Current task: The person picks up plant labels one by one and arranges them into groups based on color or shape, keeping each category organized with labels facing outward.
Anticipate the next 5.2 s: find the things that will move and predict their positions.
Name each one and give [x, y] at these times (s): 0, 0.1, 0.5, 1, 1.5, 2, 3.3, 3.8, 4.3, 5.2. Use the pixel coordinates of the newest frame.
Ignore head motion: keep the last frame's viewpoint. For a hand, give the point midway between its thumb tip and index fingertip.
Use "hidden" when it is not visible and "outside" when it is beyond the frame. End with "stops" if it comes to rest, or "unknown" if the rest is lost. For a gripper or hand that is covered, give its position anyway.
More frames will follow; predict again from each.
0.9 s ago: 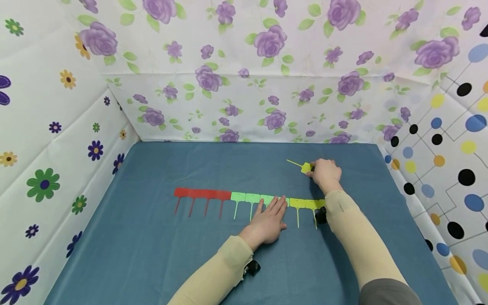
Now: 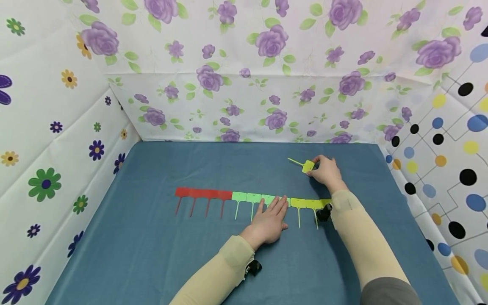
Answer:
yellow plastic plant label: [306, 166] [306, 167] [305, 168] [305, 162] [313, 168] [335, 170] [347, 196] [346, 203] stops
right hand: [306, 168] [306, 168] [304, 169] [303, 165] [313, 171] [335, 172] [344, 190] [345, 196] [342, 198] [343, 200]

